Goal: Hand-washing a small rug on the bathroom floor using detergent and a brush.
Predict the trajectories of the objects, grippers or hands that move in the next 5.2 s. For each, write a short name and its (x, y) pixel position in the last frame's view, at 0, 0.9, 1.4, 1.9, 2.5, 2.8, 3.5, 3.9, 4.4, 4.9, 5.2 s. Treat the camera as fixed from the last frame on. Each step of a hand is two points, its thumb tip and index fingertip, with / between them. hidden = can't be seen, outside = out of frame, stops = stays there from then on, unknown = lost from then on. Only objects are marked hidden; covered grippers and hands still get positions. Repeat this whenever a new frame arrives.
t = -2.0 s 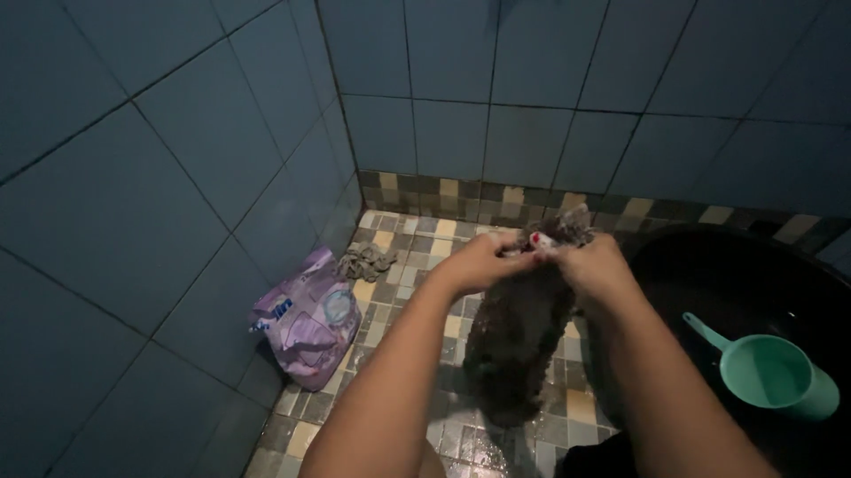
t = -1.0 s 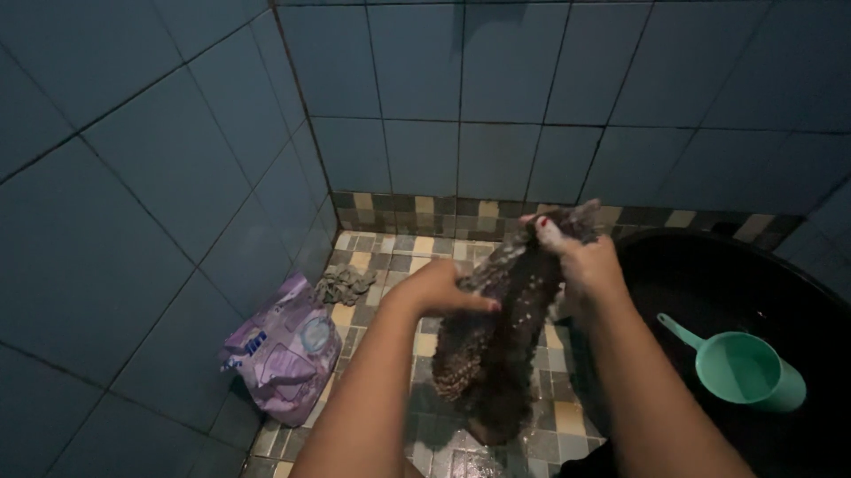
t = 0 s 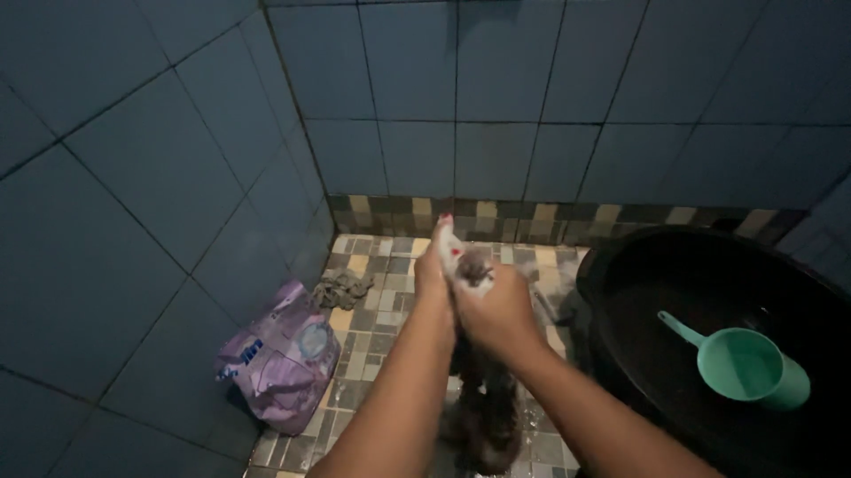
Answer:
small brown shaggy rug: (481, 365) (483, 336) (458, 306) (470, 349) (492, 355) (494, 346) (493, 339) (498, 299) stops
left hand: (445, 220)/(468, 244) (471, 227)/(495, 241) (407, 200)/(443, 215) (437, 215)/(458, 232) (462, 222)/(483, 238) (478, 226)/(497, 238) (475, 219)/(505, 232) (438, 207)/(454, 210) (439, 212)/(461, 215) stops
right hand: (459, 277)/(459, 270) (490, 243)/(495, 267) (490, 249)/(485, 261) (454, 249)/(471, 270) (478, 248)/(486, 263) (487, 242)/(492, 256) (500, 224)/(500, 242) (549, 202)/(529, 234) (550, 205)/(529, 225) stops

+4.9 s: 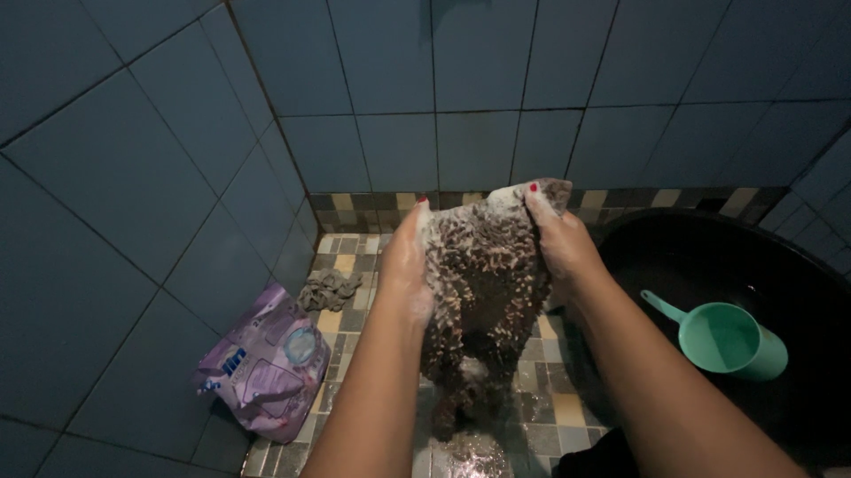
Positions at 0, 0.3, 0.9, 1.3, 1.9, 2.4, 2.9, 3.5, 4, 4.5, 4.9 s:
left hand: (421, 204)/(444, 209) (421, 203)/(443, 206) (422, 206)/(430, 213) (422, 207)/(441, 214) (423, 206)/(441, 218) (423, 209)/(435, 222) (417, 206)/(432, 216) (416, 207)/(420, 232) (416, 208)/(433, 222) stops
right hand: (531, 191)/(508, 211) (529, 194)/(510, 215) (531, 197)/(513, 221) (531, 203)/(521, 232) (537, 209)/(524, 236) (538, 210)/(523, 240) (530, 207)/(511, 241) (531, 211)/(514, 234) (531, 206)/(508, 228) (518, 209)/(509, 237) (492, 242)/(499, 240)

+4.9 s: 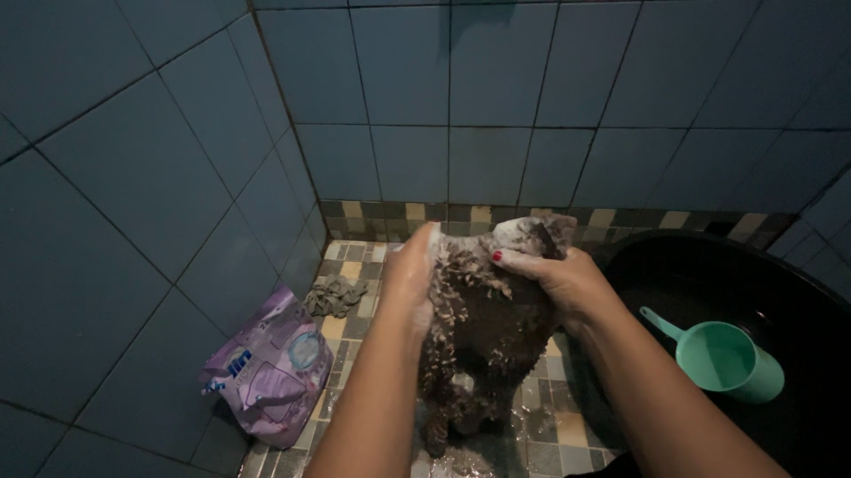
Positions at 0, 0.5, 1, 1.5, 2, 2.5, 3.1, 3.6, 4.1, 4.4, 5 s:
small brown shaggy rug: (487, 321) (489, 322) (485, 322) (483, 323) (469, 353) (479, 352) (469, 359) (477, 350) (478, 340) (477, 343) (493, 311)
left hand: (432, 224)/(450, 232) (438, 225)/(455, 236) (437, 225)/(448, 233) (435, 224)/(451, 236) (442, 226)/(453, 244) (450, 231)/(464, 235) (440, 232)/(459, 244) (450, 221)/(469, 231) (490, 226)/(495, 252) (485, 234)/(469, 246) (440, 307)/(440, 278)
right hand: (502, 258)/(508, 256) (511, 248)/(516, 250) (534, 222)/(523, 250) (527, 225)/(517, 269) (459, 267)/(458, 265) (474, 252)/(479, 254) (472, 279)/(481, 281) (477, 246)/(490, 256) (500, 251)/(493, 208) (487, 293)/(466, 269) (523, 254)/(510, 228)

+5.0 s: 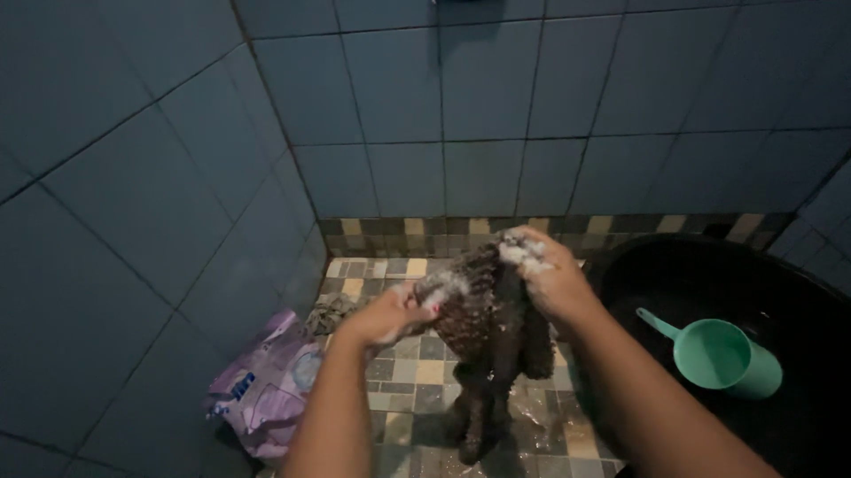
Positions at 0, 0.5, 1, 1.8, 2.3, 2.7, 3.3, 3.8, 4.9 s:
small brown shaggy rug: (492, 325) (466, 359) (476, 381) (493, 373) (488, 385) (477, 403) (509, 364) (494, 322) (484, 394)
left hand: (440, 324)/(439, 294) (412, 238)/(434, 255) (420, 248)/(451, 260) (436, 251)/(461, 260) (428, 242)/(453, 249) (431, 243)/(452, 261) (468, 241)/(501, 253) (428, 227)/(479, 238) (432, 248)/(462, 260)
right hand: (518, 267)/(504, 242) (471, 277)/(459, 272) (440, 298)/(442, 290) (475, 252)/(483, 274) (456, 286)/(463, 296) (458, 307)/(449, 297) (500, 272)/(503, 270) (537, 208)/(518, 231) (455, 286)/(453, 290)

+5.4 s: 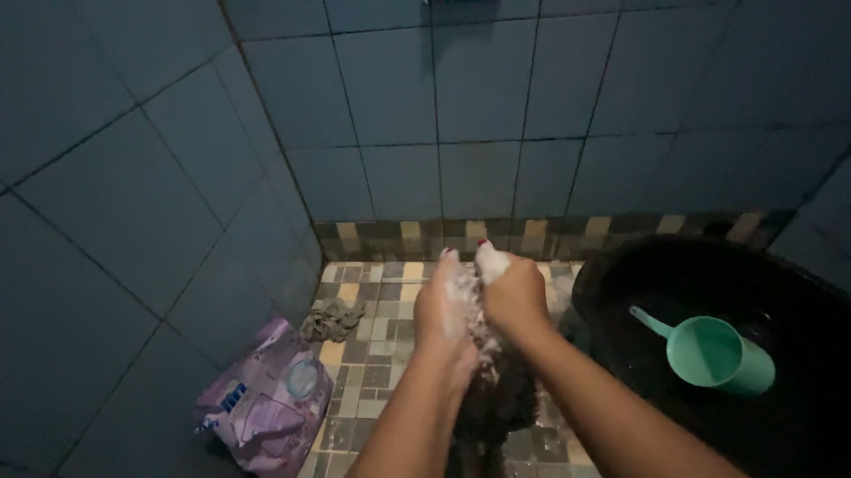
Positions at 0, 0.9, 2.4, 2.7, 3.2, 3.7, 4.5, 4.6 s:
small brown shaggy rug: (495, 374) (474, 399) (472, 331) (466, 339) (462, 343) stops
left hand: (441, 251)/(464, 267) (420, 242)/(437, 256) (418, 222)/(449, 239) (426, 229)/(458, 250) (432, 238)/(458, 251) (440, 235)/(460, 252) (427, 235)/(457, 252) (428, 233)/(456, 252)
right hand: (476, 255)/(482, 277) (444, 292)/(448, 301) (494, 274)/(492, 280) (496, 281)/(488, 269) (482, 281)/(476, 263) (478, 284)/(479, 282) (488, 275)/(490, 271) (486, 275)/(490, 270)

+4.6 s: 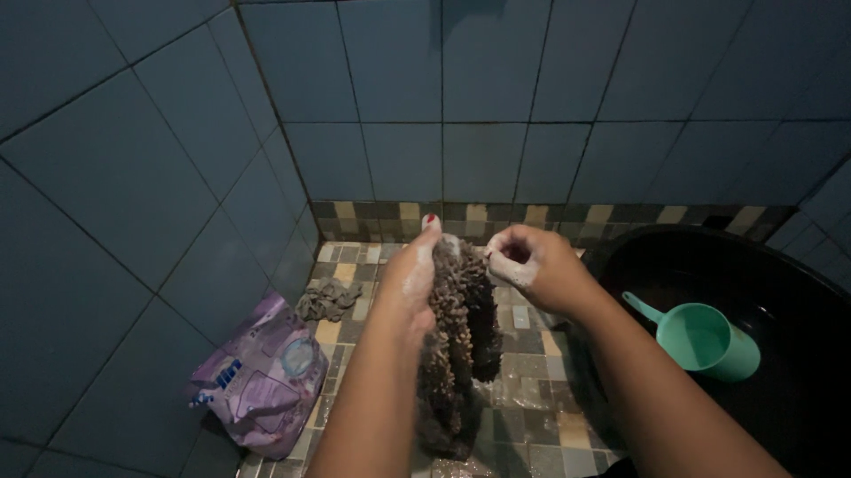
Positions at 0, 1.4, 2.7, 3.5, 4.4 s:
small brown shaggy rug: (460, 332) (492, 310) (493, 348) (510, 301) (468, 306)
left hand: (433, 217)/(460, 237) (446, 250)/(456, 255) (447, 237)/(461, 250) (468, 207)/(461, 234) (419, 220)/(435, 220)
right hand: (489, 262)/(492, 258) (541, 219)/(542, 233) (470, 237)/(478, 264) (578, 178)/(546, 207) (503, 313)/(495, 290)

